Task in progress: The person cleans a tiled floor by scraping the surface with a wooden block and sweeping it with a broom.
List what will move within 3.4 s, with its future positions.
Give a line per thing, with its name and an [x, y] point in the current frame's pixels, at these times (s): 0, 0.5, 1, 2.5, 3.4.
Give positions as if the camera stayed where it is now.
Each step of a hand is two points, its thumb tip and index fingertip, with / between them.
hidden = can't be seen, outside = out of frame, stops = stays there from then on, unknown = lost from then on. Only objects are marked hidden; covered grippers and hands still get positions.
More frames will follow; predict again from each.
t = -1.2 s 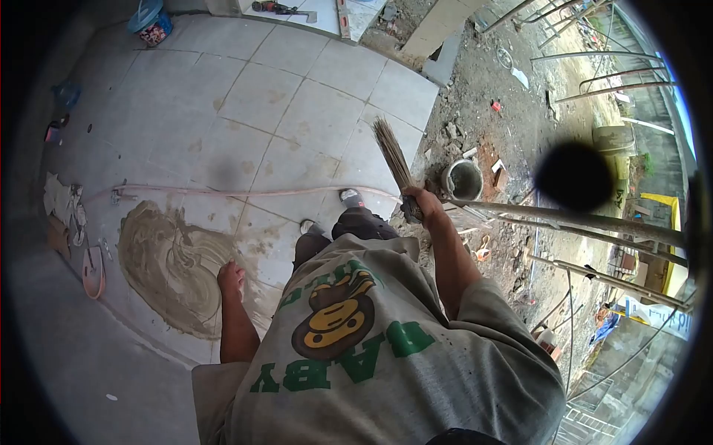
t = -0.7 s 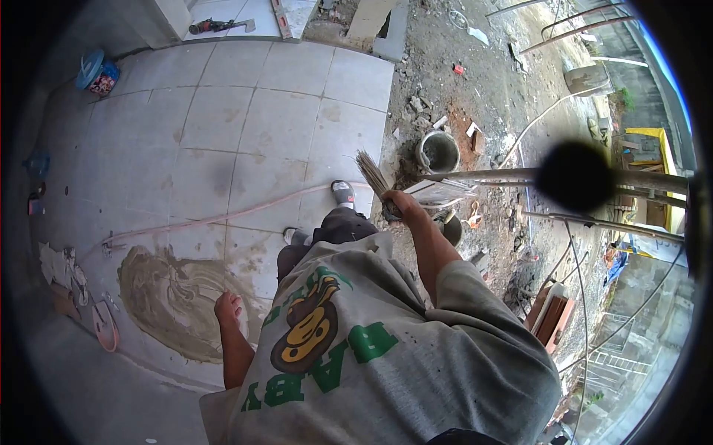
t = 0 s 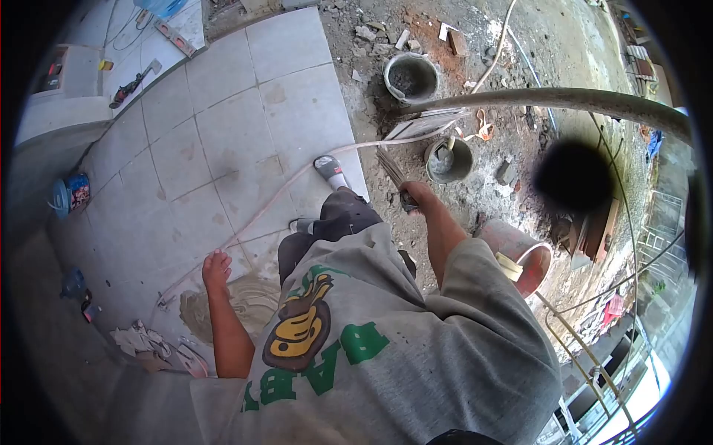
stick broom: [397, 178] [422, 195] hidden [408, 161] [408, 161]
left hand: [217, 251]/[220, 252] [237, 216]/[235, 219] [231, 190]/[228, 194] [238, 126]/[236, 126] [272, 182]/[267, 175]
right hand: [399, 186]/[402, 194] [437, 197]/[438, 204] [453, 156]/[458, 160] [298, 305]/[294, 302] [341, 319]/[334, 319]

